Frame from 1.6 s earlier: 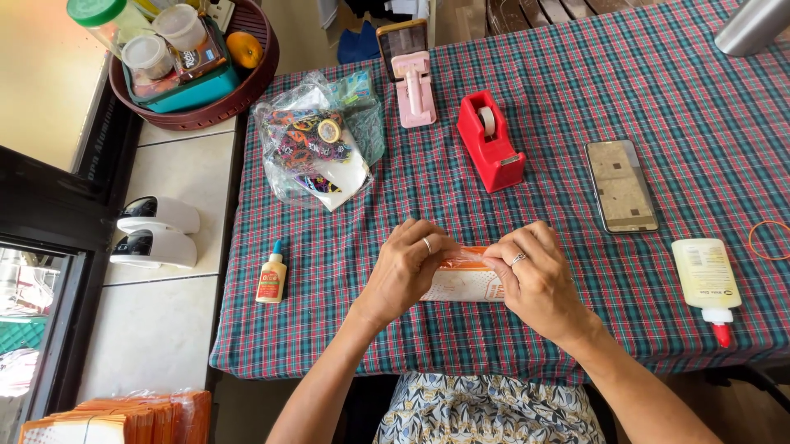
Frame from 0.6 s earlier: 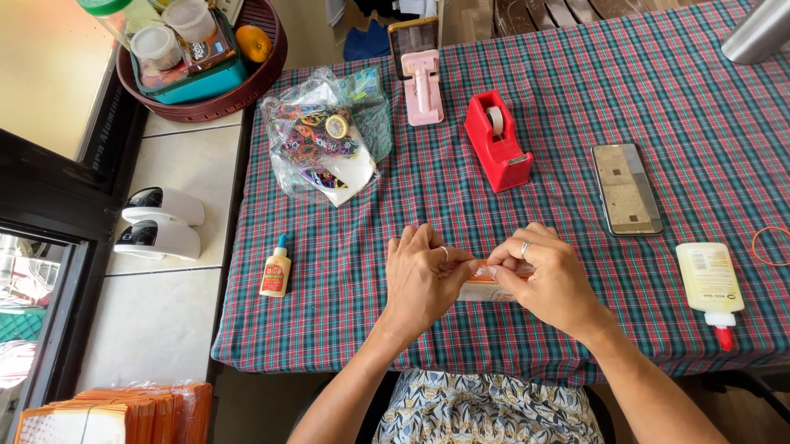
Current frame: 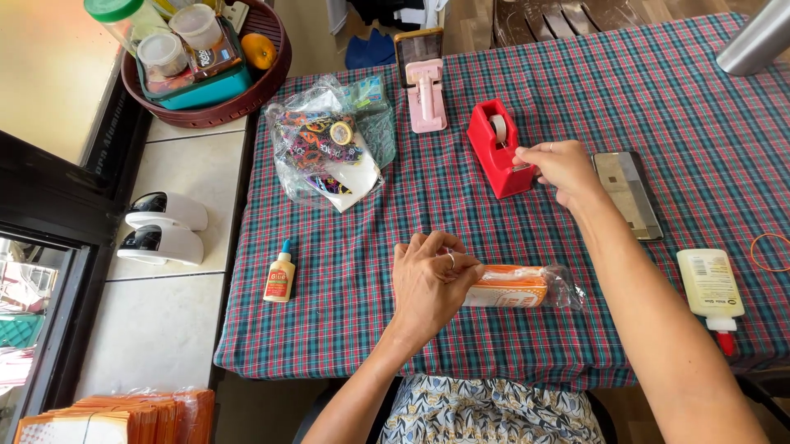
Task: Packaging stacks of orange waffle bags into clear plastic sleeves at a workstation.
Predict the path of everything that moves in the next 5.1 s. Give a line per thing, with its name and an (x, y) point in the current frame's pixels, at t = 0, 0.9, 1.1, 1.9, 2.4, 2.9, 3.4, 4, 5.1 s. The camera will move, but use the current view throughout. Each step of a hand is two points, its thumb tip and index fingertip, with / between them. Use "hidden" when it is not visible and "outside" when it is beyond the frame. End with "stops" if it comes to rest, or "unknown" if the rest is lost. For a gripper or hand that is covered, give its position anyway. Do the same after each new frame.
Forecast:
plastic-sleeved stack of orange waffle bags: (491, 286) (485, 284) (486, 285) (475, 292) (476, 295) (482, 295) (479, 294) (454, 284) (478, 289)
strip of clear tape: (515, 150) (528, 193) (538, 189) hidden hidden hidden hidden hidden hidden
left hand: (476, 263)/(478, 267) (479, 263)/(481, 264) (480, 264)/(481, 263) (479, 256)/(472, 255) (470, 256)/(470, 267) (485, 271)/(482, 273) (485, 267)/(478, 264) (438, 299)/(423, 262) (415, 294)/(417, 287)
right hand: (516, 152)/(517, 157) (528, 193)/(526, 199) (543, 190)/(541, 193) (518, 288)/(512, 288) (488, 285)/(493, 262) (517, 249)/(517, 266) (509, 293)/(487, 252) (480, 299)/(470, 254) (424, 286)/(420, 291)

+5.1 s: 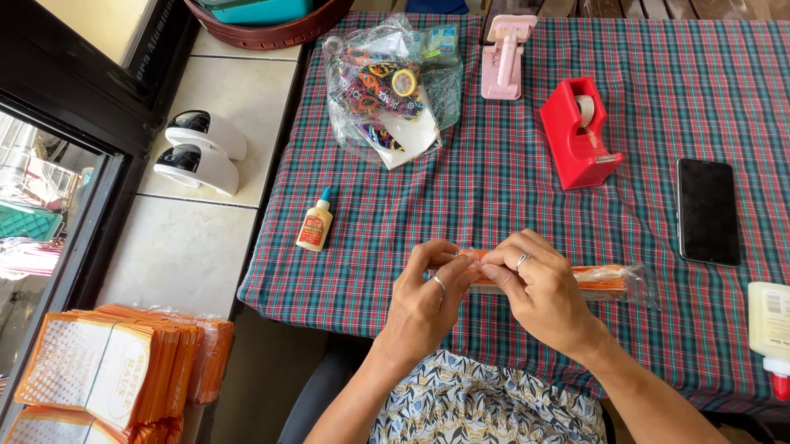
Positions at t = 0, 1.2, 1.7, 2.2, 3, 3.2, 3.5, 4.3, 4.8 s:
plastic-sleeved stack of orange waffle bags: (543, 276) (539, 276) (535, 278) (533, 279) (529, 271) stops
strip of clear tape: hidden hidden hidden hidden (600, 138) (613, 134) (611, 156) (603, 184) (609, 179)
right hand: (481, 261)/(476, 265) (477, 270)/(486, 281) (478, 265)/(482, 275) (475, 262)/(472, 269) (601, 142)/(602, 150) (619, 140)/(620, 150) (627, 164)/(622, 164) (607, 197)/(608, 197) (613, 175)/(613, 181)

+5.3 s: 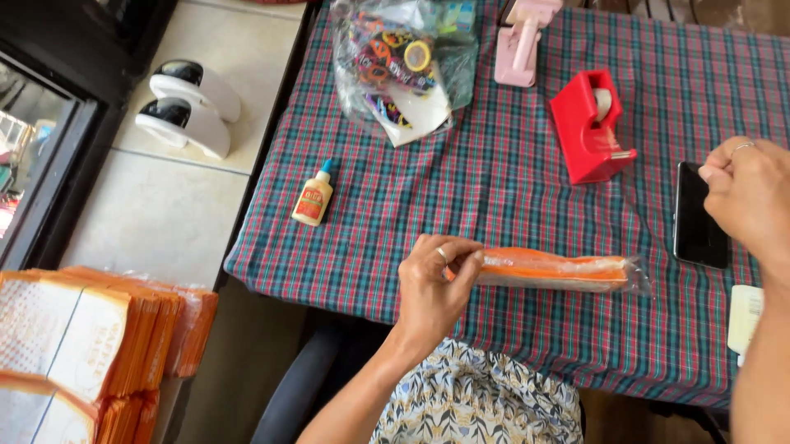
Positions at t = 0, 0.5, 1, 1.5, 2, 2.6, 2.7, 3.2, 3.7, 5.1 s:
plastic-sleeved stack of orange waffle bags: (538, 268) (514, 271) (496, 271) (525, 276) (525, 260) (530, 290) (510, 277) (509, 280) (508, 282) (554, 243)
left hand: (480, 254)/(480, 247) (471, 241)/(474, 240) (466, 242)/(473, 245) (472, 262)/(474, 255) (474, 249)/(474, 241) (484, 254)/(474, 217) (465, 229)/(444, 173) (514, 294)/(516, 236) (512, 297)/(515, 238) (541, 235)/(532, 206)
right hand: (710, 169)/(713, 175) (534, 277)/(507, 287) (470, 250)/(497, 247) (525, 237)/(517, 247) (513, 226)/(516, 240) (567, 273)/(556, 271) (570, 242)/(564, 228) (517, 315)/(543, 250) (517, 316)/(543, 254) (546, 281)/(550, 282)

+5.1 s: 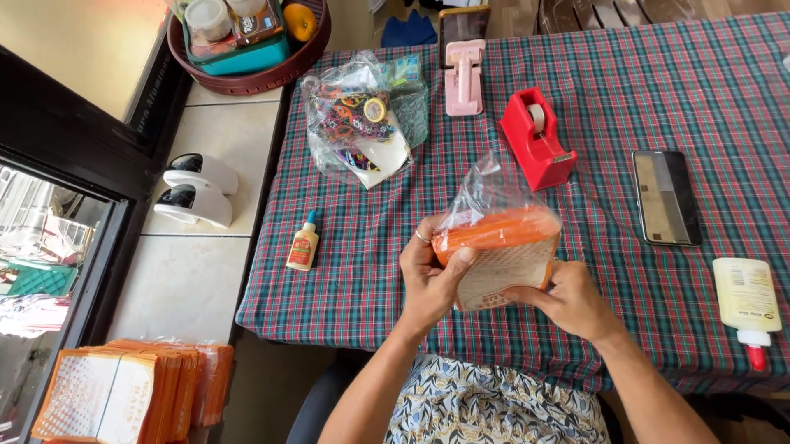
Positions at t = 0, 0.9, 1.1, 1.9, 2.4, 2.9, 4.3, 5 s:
plastic-sleeved stack of orange waffle bags: (499, 254) (513, 255) (506, 247) (506, 259) (517, 261) (520, 259) (508, 282) (536, 271)
left hand: (471, 249)/(462, 225) (487, 239)/(491, 220) (498, 252)/(483, 215) (490, 261)/(481, 231) (472, 239)/(482, 251) (487, 234)/(489, 231) (490, 259)/(486, 256) (537, 303)/(498, 272)
right hand: (509, 290)/(513, 290) (525, 245)/(525, 202) (514, 263)/(513, 201) (489, 285)/(506, 202) (505, 298)/(529, 210) (528, 264)/(544, 207) (504, 261)/(501, 252) (544, 197)/(549, 221)

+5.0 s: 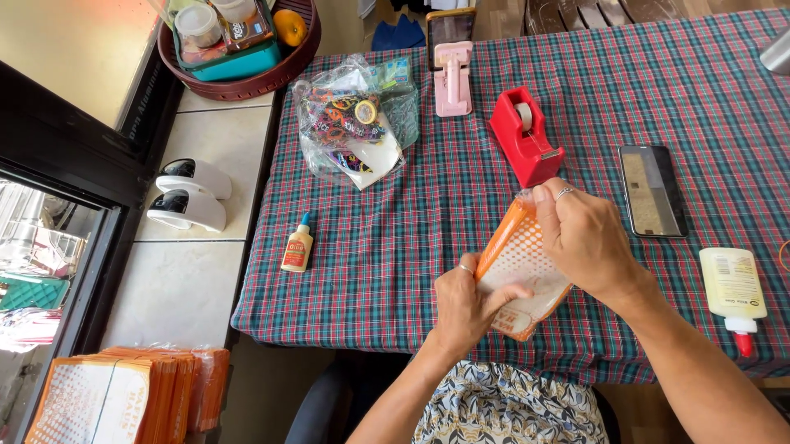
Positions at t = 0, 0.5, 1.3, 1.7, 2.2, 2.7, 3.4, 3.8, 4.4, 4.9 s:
plastic-sleeved stack of orange waffle bags: (525, 265) (525, 255) (542, 269) (538, 255) (527, 271) (522, 272) (520, 264) (521, 265) (522, 263) (513, 262)
left hand: (527, 297)/(488, 268) (536, 297)/(503, 242) (520, 301)/(517, 250) (513, 268)/(484, 218) (511, 265)/(515, 233) (501, 256)/(502, 252) (511, 251)/(511, 244) (504, 243)/(509, 246) (505, 241)/(515, 233) (503, 241)/(505, 239)
right hand: (528, 192)/(535, 215) (537, 203)/(547, 229) (551, 291)/(554, 264) (558, 279)/(579, 232) (530, 261)/(529, 239) (522, 256)/(519, 245) (509, 247)/(520, 241) (514, 248)/(518, 243) (515, 250)/(519, 238) (512, 242)/(520, 240)

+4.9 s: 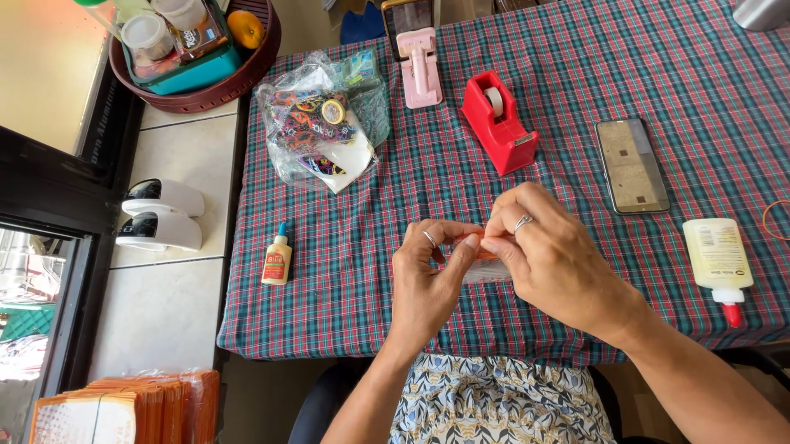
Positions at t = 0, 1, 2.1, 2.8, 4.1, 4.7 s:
plastic-sleeved stack of orange waffle bags: (489, 259) (510, 252) (512, 244) (482, 250) (506, 266) (490, 258)
strip of clear tape: hidden (511, 117) (551, 163) hidden hidden hidden
left hand: (476, 239)/(479, 235) (472, 249)/(478, 250) (472, 241)/(478, 241) (465, 226)/(478, 226) (467, 258)/(473, 250) (474, 244)/(472, 217)
right hand: (486, 238)/(494, 235) (516, 123)/(518, 130) (550, 160)/(552, 165) (537, 267)/(514, 268) (489, 247)/(491, 240) (531, 262)/(524, 215)

